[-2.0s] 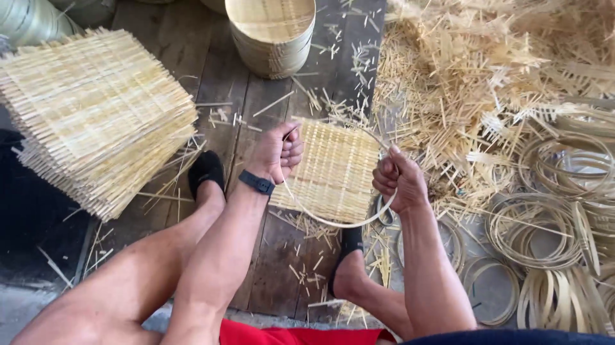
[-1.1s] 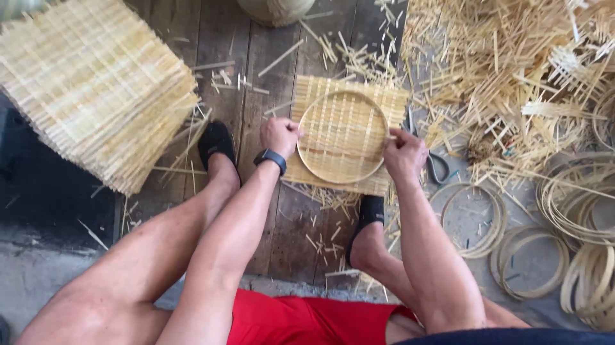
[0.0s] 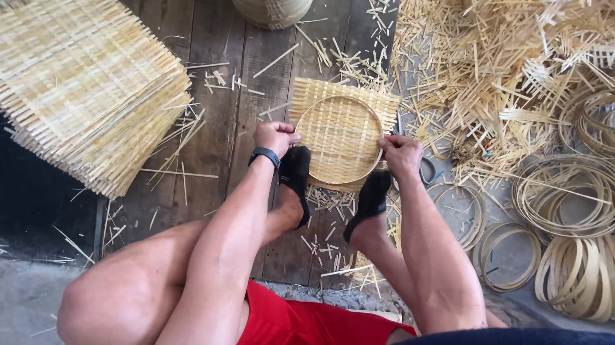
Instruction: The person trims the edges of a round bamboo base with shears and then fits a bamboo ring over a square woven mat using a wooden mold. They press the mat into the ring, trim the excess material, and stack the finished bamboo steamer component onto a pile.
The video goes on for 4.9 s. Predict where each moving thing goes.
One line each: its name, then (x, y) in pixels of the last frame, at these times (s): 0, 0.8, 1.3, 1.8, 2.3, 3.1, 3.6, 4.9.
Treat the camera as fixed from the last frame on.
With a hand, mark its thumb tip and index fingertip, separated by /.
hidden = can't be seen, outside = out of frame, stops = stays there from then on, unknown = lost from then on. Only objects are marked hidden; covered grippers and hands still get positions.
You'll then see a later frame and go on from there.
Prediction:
thin bamboo ring: (338, 140) (349, 135) (336, 165) (340, 162) (342, 151) (347, 139) (342, 134) (321, 171)
woven bamboo mat: (340, 136) (351, 132) (337, 165) (341, 162) (343, 152) (348, 139) (342, 134) (322, 171)
round wooden mold with handle: hidden hidden hidden hidden hidden hidden (344, 128) (321, 170)
metal shears: (416, 163) (416, 163) (416, 163) (416, 163) (416, 163) (416, 163) (416, 163) (363, 174)
left hand: (297, 135)/(293, 131) (343, 98)/(349, 96) (343, 124)/(332, 131) (346, 114)/(338, 119) (348, 96)/(336, 107) (357, 110)/(330, 110) (328, 157)/(336, 150) (339, 193)/(324, 143)
right hand: (381, 142)/(385, 139) (320, 179)/(323, 141) (359, 133)/(359, 144) outside outside outside (608, 306)/(607, 298) (367, 187)/(379, 176)

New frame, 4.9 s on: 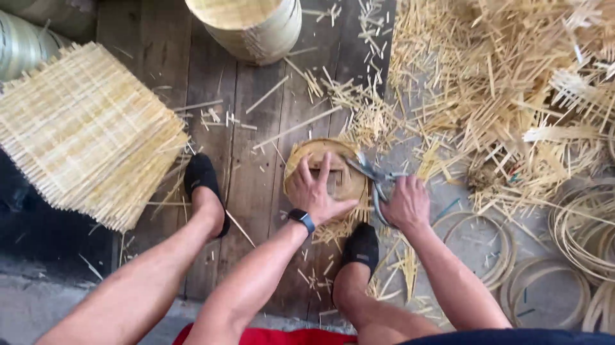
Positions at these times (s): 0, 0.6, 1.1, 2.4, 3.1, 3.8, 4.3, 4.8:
thin bamboo ring: (327, 180) (330, 188) (338, 188) (332, 185) (331, 182) (322, 176) (322, 180) (320, 184)
round wooden mold with handle: (327, 179) (332, 186) (340, 187) (334, 185) (331, 183) (323, 177) (323, 181) (321, 185)
metal shears: (379, 180) (396, 181) (388, 176) (377, 168) (383, 170) (384, 168) (371, 165) (368, 166)
left hand: (348, 202)/(328, 152) (332, 212)/(349, 170) (361, 198)/(343, 160) (347, 201)/(337, 151) (345, 204)/(337, 151) (350, 198)/(332, 150) (332, 204)/(349, 173) (320, 209)/(343, 200)
right hand: (384, 194)/(399, 181) (404, 183)/(418, 177) (391, 186)/(411, 176) (385, 181)/(405, 162) (391, 178)/(411, 165) (394, 179)/(411, 173) (383, 178)/(404, 162) (383, 176)/(398, 162)

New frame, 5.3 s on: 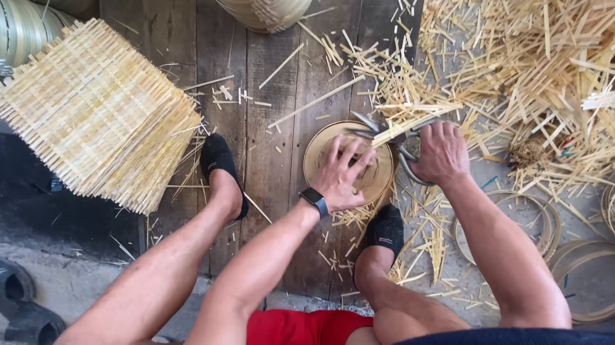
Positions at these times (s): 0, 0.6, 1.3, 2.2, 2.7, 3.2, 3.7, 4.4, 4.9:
thin bamboo ring: (349, 166) (346, 173) (352, 175) (351, 175) (344, 170) (370, 161) (363, 161) (371, 164) (369, 165)
woven bamboo mat: (349, 166) (346, 173) (352, 175) hidden hidden hidden hidden (372, 162) (372, 161)
round wooden mold with handle: (349, 167) (347, 174) (352, 175) (348, 175) (345, 169) (374, 154) (368, 154) (385, 176) (384, 178)
metal shears: (394, 139) (395, 147) (497, 146) (488, 133) stops
left hand: (359, 195)/(370, 150) (337, 202)/(372, 179) (375, 170)/(383, 149) (359, 114)/(354, 108) (314, 144)/(310, 141) (341, 183)/(342, 179) (347, 190)/(343, 179) (356, 164)/(362, 146) (362, 149)/(367, 135)
right hand: (409, 158)/(431, 136) (413, 164)/(433, 146) (463, 157)/(503, 161) (391, 173)/(395, 178) (384, 176)/(389, 177) (397, 179)/(398, 182) (394, 176)/(400, 176) (385, 182)/(409, 159) (379, 182)/(403, 155)

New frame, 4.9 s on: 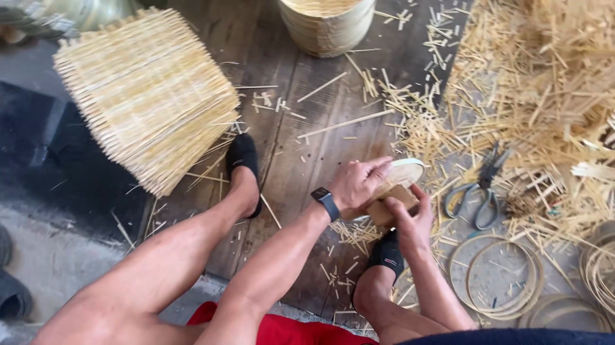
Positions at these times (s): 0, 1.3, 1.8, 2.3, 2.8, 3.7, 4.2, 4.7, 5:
thin bamboo ring: (389, 182) (346, 168) (384, 71) outside outside outside stops
woven bamboo mat: (392, 179) (346, 168) (384, 71) outside outside outside stops
round wooden mold with handle: (391, 199) (465, 219) (465, 216) (460, 203) (462, 183) (337, 216) (337, 203) (346, 210) (346, 210)
woven bamboo mat: (142, 81) (142, 81) (142, 81) (142, 81) (142, 81) (148, 85) (170, 92) (110, 23) (361, 126)
left hand: (389, 165)/(390, 156) (304, 178)/(298, 164) (332, 125)/(346, 115) (315, 17)/(329, 13) (323, 15)/outside (183, 119)/(164, 99) (196, 146)/(174, 104) (97, 45)/(102, 58) (313, 194)/(332, 180)
right hand: (388, 201)/(412, 184) (430, 215)/(469, 200) (435, 217)/(472, 200) (437, 221)/(474, 204) (457, 210)/(476, 191) (403, 203)/(402, 193) (404, 204)/(398, 205) (420, 207)/(413, 205) (434, 200)/(412, 193)

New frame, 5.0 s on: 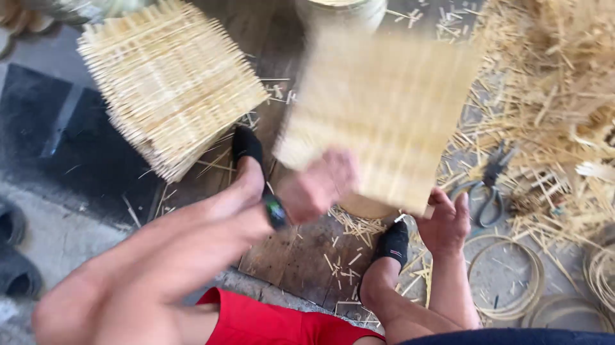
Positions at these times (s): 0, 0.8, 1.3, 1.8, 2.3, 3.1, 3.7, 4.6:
woven bamboo mat: (380, 115) (383, 177) (394, 172) stops
thin bamboo ring: (500, 278) (500, 278) (500, 278) (507, 290) (542, 269) (465, 207) (385, 141) (392, 164)
left hand: (328, 184)/(348, 170) (335, 165)/(321, 143) (365, 215)/(392, 199) (392, 237)/(378, 233) (431, 219)/(426, 211) (384, 125)/(373, 181) (312, 100)/(326, 109) (354, 135)/(354, 131)
right hand: (449, 194)/(426, 188) (413, 195)/(419, 192) (430, 198)/(438, 197) (540, 318)/(541, 329) (538, 237)/(550, 236) (394, 182)/(389, 173) (492, 120)/(460, 133) (444, 167)/(447, 166)

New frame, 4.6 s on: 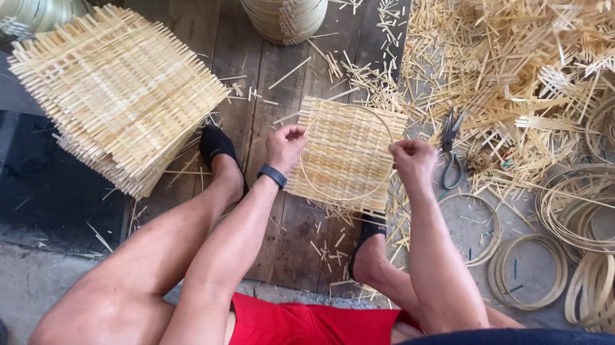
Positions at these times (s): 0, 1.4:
left hand: (307, 133)/(306, 128) (302, 153)/(299, 147)
right hand: (393, 149)/(396, 148) (379, 158)/(386, 155)

